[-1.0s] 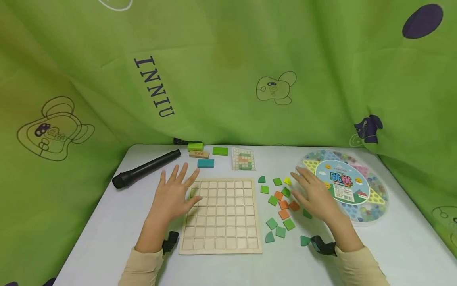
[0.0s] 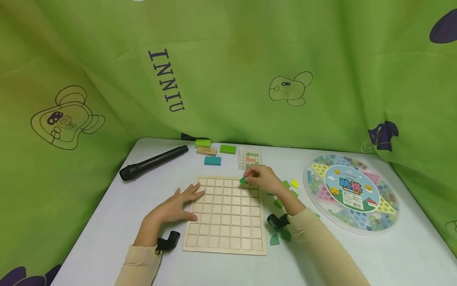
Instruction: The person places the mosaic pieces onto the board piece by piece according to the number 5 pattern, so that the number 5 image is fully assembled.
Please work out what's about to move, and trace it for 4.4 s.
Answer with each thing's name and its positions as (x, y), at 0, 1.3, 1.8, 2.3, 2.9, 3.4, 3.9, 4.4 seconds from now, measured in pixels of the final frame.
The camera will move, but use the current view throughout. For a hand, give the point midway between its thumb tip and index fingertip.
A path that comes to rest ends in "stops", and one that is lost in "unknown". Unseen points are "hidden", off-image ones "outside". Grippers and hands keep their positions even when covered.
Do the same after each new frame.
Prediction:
dark green quarter-circle tile: (243, 181) (219, 190) stops
orange square tile: hidden hidden hidden (285, 197) (276, 192) (233, 189) (217, 197) (217, 198)
right hand: (244, 179) (223, 185) (278, 193) (284, 198) (274, 193) (231, 190) (216, 198) (215, 199)

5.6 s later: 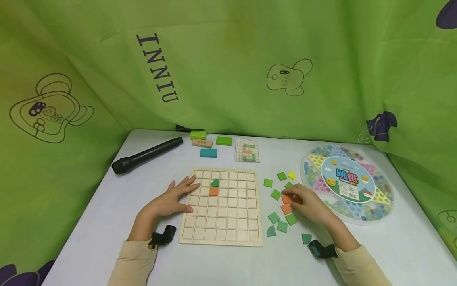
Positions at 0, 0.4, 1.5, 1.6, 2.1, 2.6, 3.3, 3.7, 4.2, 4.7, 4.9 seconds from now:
orange square tile: (286, 199) (286, 196) (213, 201) stops
orange square tile: (286, 209) (286, 209) (286, 209) (286, 209) (286, 209) (286, 209) (287, 208) (263, 205) (228, 200) (223, 202) (223, 202)
right hand: (287, 199) (284, 198) (212, 204) (212, 204) (234, 198) (287, 203) (287, 209) (264, 207) (229, 201) (224, 204) (236, 201)

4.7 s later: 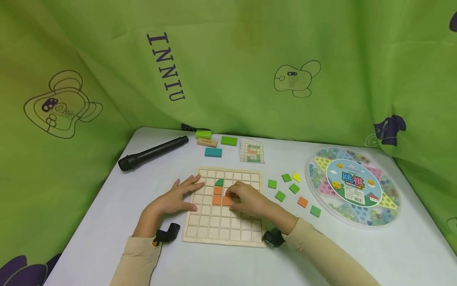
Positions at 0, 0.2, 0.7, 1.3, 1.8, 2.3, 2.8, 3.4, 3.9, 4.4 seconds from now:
orange square tile: (303, 202) (303, 202) (303, 202) (303, 203) (279, 200) (242, 200) (237, 202) stops
right hand: (228, 203) (240, 201) (297, 200) (304, 205) (279, 202) (241, 201) (235, 204) (264, 182) (272, 184) (273, 186)

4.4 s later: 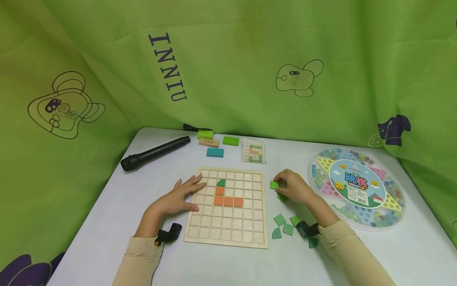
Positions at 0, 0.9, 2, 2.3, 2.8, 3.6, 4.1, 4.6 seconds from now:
green square tile: (274, 185) (230, 183) stops
green square tile: (289, 178) (289, 178) (289, 178) (288, 177) (284, 179) (241, 184) stops
right hand: (275, 186) (230, 184) (289, 175) (290, 177) (285, 178) (241, 185) (239, 184) (283, 184)

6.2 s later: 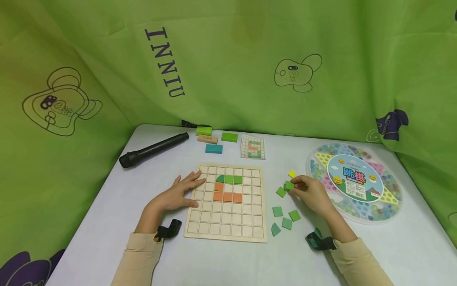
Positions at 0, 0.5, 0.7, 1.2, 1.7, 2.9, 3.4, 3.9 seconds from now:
green square tile: (289, 185) (259, 182) (248, 181) stops
yellow quarter-circle tile: (292, 174) (292, 174) (292, 174) (292, 174) (292, 174) (257, 196) (246, 198) (247, 198)
right hand: (291, 187) (260, 182) (249, 182) (247, 181) (287, 171) (257, 195) (245, 198) (262, 187)

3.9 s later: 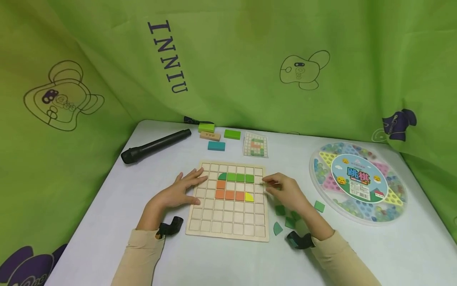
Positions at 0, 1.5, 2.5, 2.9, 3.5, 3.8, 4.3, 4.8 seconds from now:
teal-green square tile: (319, 206) (319, 206) (319, 206) (320, 206) (292, 208) (258, 214) (250, 218) (249, 217)
right hand: (264, 186) (249, 209) (309, 206) (321, 208) (293, 210) (259, 216) (249, 220) (266, 217)

